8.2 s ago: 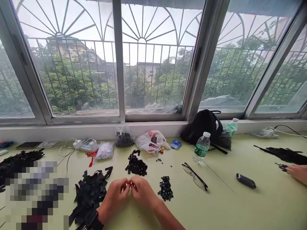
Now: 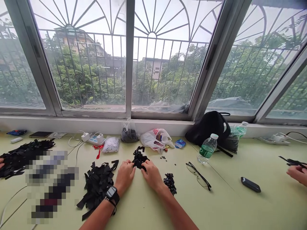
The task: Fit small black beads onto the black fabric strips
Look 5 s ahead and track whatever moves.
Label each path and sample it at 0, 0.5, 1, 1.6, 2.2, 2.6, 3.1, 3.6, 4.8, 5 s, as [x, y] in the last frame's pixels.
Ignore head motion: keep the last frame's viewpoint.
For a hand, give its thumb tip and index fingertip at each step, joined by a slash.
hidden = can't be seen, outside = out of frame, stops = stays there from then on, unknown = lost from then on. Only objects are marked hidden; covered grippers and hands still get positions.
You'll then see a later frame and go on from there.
black fabric strip: hidden hidden hidden [131, 170] [138, 178] [137, 178] [137, 178] [138, 178] [137, 175] [137, 175]
left hand: [134, 168]/[136, 167] [133, 167]/[136, 165] [113, 165]/[114, 160] [133, 165]/[133, 163] [141, 180]/[141, 173] [141, 180]/[141, 173] [140, 178]/[140, 172] [139, 174]/[139, 172] [139, 176]/[138, 169] [140, 176]/[138, 168]
right hand: [144, 169]/[141, 169] [145, 165]/[143, 161] [143, 166]/[141, 165] [152, 162]/[150, 163] [169, 173]/[168, 173] [166, 173]/[166, 174] [169, 174]/[168, 174] [168, 171]/[168, 172] [147, 171]/[148, 173] [139, 172]/[141, 174]

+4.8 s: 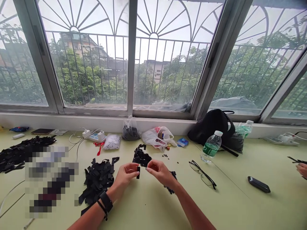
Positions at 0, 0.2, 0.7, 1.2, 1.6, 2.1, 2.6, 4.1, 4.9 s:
small black bead: hidden hidden hidden hidden hidden hidden hidden [165, 166] [142, 169]
right hand: [149, 168]/[150, 170] [141, 169]/[142, 171] [141, 172]/[143, 174] [141, 173]/[144, 173] [162, 160]/[162, 163] [173, 170]/[171, 171] [172, 176]/[168, 177] [165, 167]/[167, 169] [143, 171]/[145, 170]

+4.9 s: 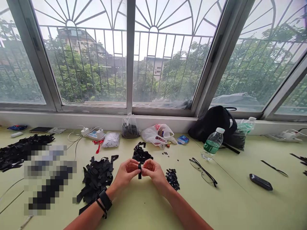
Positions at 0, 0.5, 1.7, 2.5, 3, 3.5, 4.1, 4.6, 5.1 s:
left hand: [142, 171]/[140, 166] [142, 170]/[142, 170] [142, 170]/[142, 168] [104, 173]/[102, 169] unknown

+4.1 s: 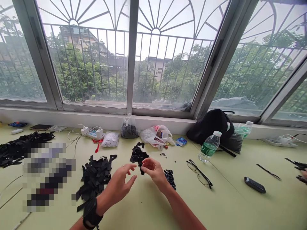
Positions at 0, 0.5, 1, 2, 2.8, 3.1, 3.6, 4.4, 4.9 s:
black fabric strip: hidden hidden hidden hidden [132, 174] [138, 173] [135, 170] stops
left hand: [136, 176]/[138, 169] [140, 167]/[140, 171] [139, 167]/[139, 171] [107, 163]/[109, 160] [134, 169]/[136, 167] [137, 172]/[138, 166] [137, 168]/[135, 171] [135, 167]/[136, 163] [137, 169]/[138, 164]
right hand: [142, 168]/[143, 164] [139, 171]/[139, 168] [140, 170]/[140, 171] [149, 162]/[149, 165] [166, 174]/[165, 176] [166, 173]/[166, 175] [164, 168]/[166, 171] [167, 176]/[166, 179] [166, 176]/[167, 178]

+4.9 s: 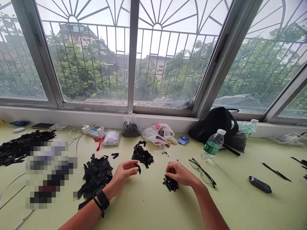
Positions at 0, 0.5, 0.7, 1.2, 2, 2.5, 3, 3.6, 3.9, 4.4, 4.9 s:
small black bead: hidden [155, 164] [139, 167] hidden hidden hidden hidden hidden hidden hidden hidden
left hand: [139, 168]/[139, 162] [142, 174]/[148, 174] [137, 169]/[144, 165] [140, 174]/[148, 171] [138, 172]/[147, 169] [140, 179]/[148, 174] [138, 177]/[147, 173] [135, 167]/[140, 161] [139, 167]/[140, 160] [139, 166]/[139, 164] [141, 168]/[141, 166]
right hand: [168, 175]/[169, 177] [155, 163]/[156, 167] [140, 167]/[141, 170] [140, 169]/[142, 171] [142, 168]/[142, 169] [142, 166]/[141, 170] [143, 165]/[143, 170] [144, 159]/[144, 165] [142, 161]/[143, 166] [143, 161]/[142, 161] [139, 167]/[142, 163]

